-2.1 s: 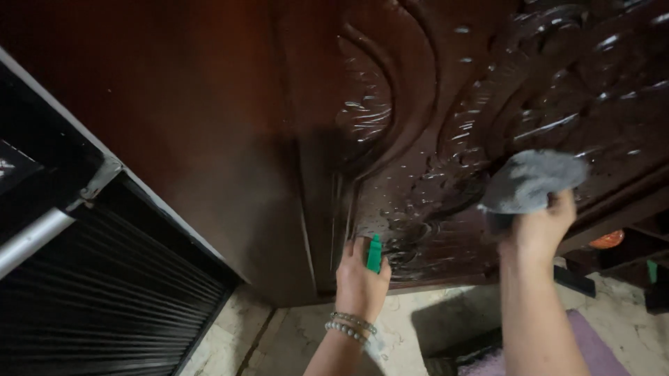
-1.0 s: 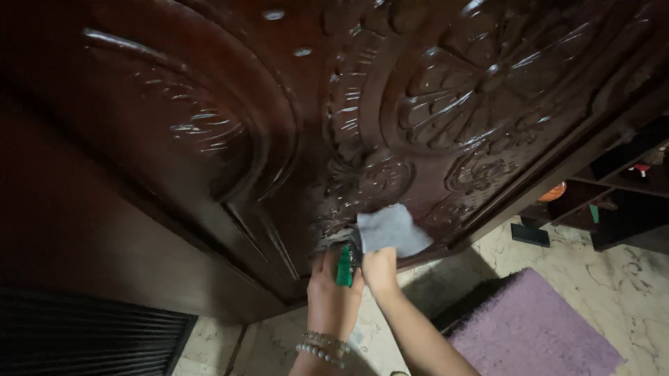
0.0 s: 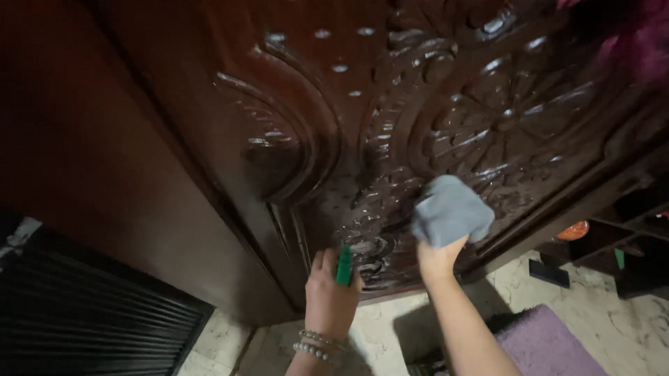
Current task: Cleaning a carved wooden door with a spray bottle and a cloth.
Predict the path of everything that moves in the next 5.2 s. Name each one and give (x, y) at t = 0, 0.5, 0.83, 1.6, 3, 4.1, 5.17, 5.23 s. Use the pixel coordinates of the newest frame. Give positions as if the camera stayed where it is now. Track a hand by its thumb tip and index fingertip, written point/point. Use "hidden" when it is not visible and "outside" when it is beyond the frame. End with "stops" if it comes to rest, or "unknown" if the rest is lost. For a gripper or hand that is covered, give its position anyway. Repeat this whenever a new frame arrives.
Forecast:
green spray bottle: (344, 274) (339, 275) (331, 273) (304, 283) (173, 333) (229, 353) (249, 336) (250, 338)
gray cleaning cloth: (452, 211) (400, 268) (412, 266) (392, 138) (238, 274) (260, 292) (284, 295) (283, 295)
left hand: (355, 271)/(329, 248) (351, 275)/(330, 253) (340, 275)/(317, 250) (318, 286)/(295, 262) (184, 324)/(164, 320) (231, 346)/(221, 346) (253, 336)/(238, 327) (255, 337)/(244, 329)
right hand: (431, 210)/(442, 194) (400, 258)/(400, 249) (435, 230)/(431, 204) (371, 147)/(378, 98) (219, 291)/(188, 293) (230, 298)/(223, 296) (275, 307)/(263, 316) (275, 303)/(263, 313)

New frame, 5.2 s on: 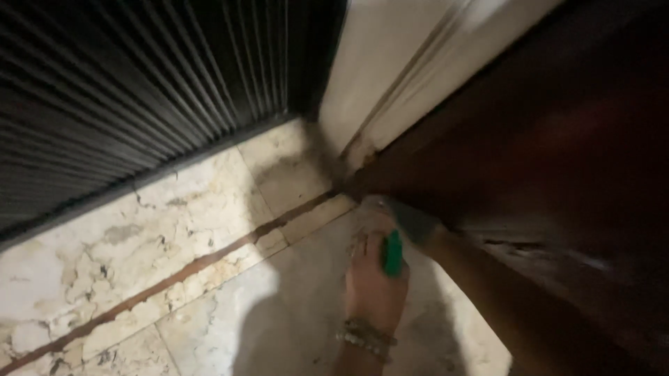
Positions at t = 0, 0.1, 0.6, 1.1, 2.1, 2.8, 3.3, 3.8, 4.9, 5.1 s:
green spray bottle: (392, 259) (394, 266) outside hidden (426, 324) (417, 311) (521, 349) outside (486, 315) (453, 299)
gray cleaning cloth: (408, 219) (411, 221) outside hidden (472, 232) (406, 222) (571, 227) hidden (566, 177) (478, 203)
left hand: (398, 266)/(382, 230) (407, 274)/(391, 241) outside/(662, 273) unknown
right hand: (382, 222)/(363, 220) (390, 219)/(369, 218) outside unknown

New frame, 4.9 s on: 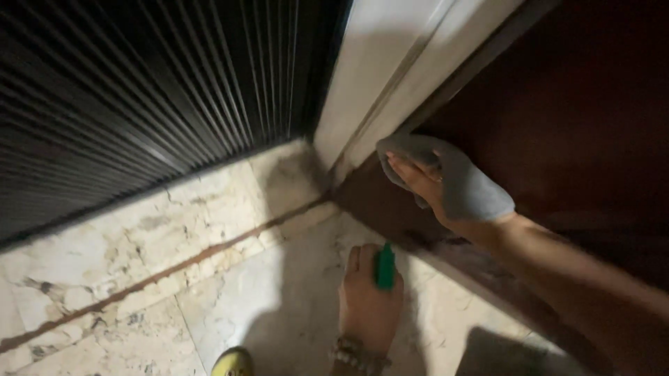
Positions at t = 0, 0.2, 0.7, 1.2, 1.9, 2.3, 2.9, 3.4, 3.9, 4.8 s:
green spray bottle: (385, 272) (373, 265) (376, 263) (441, 265) hidden hidden hidden hidden outside (619, 150)
gray cleaning cloth: (450, 178) (411, 198) (388, 210) (452, 210) hidden hidden hidden outside hidden outside
left hand: (391, 274)/(378, 251) (379, 266)/(368, 247) (381, 266)/(371, 247) (448, 265)/(439, 240) unknown
right hand: (411, 180)/(395, 157) (382, 186)/(375, 174) (365, 202)/(362, 201) (419, 202)/(408, 177) unknown

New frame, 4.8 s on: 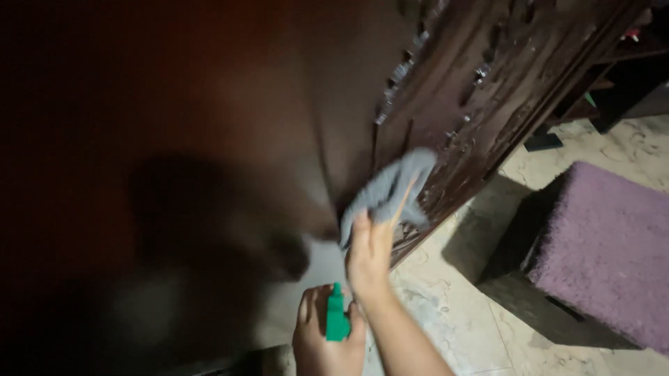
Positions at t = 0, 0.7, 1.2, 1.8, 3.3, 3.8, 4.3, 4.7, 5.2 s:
green spray bottle: (337, 319) (352, 312) (419, 224) outside (381, 290) (406, 313) (414, 307) (394, 328) (383, 326)
gray cleaning cloth: (389, 193) (439, 153) outside outside (452, 151) (447, 242) (497, 287) (478, 311) (451, 328)
left hand: (352, 306)/(340, 290) (366, 300)/(359, 287) (436, 214)/(422, 188) outside (395, 278)/(383, 258) (415, 311)/(395, 294) (425, 308)/(397, 293) (403, 337)/(382, 319) (391, 339)/(371, 318)
right hand: (361, 214)/(396, 182) (401, 177)/(446, 132) outside outside (414, 188)/(451, 135) (472, 236)/(461, 231) (523, 285)/(507, 268) (495, 310)/(481, 300) (466, 324)/(454, 315)

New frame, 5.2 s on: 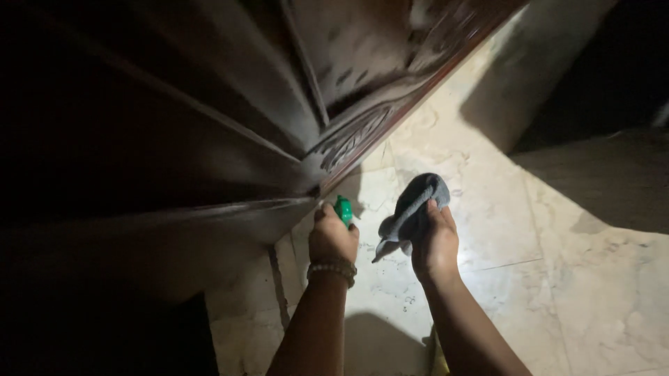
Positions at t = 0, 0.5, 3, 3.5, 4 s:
green spray bottle: (344, 214) (365, 225) (362, 251) hidden hidden
gray cleaning cloth: (416, 209) (411, 209) (420, 158) (408, 147) (357, 211)
left hand: (354, 226)/(331, 208) (381, 212)/(355, 207) (375, 250)/(363, 229) unknown
right hand: (433, 203)/(421, 194) (426, 203)/(417, 198) (417, 177)/(419, 150) (409, 146)/(391, 143) (362, 205)/(334, 188)

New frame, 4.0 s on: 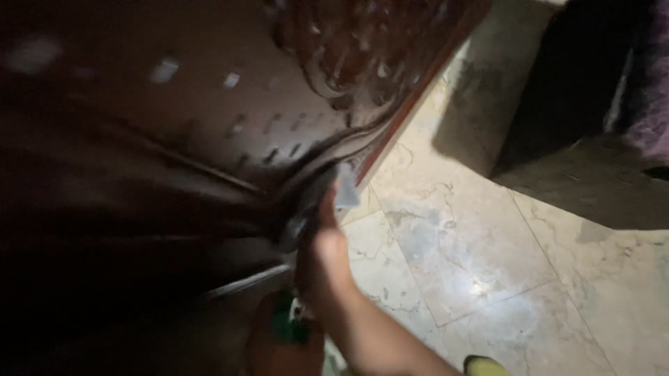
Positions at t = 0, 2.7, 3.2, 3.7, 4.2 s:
gray cleaning cloth: (329, 198) (301, 139) outside outside (206, 51)
right hand: (332, 188)/(300, 175) (257, 173)/(264, 148) unknown

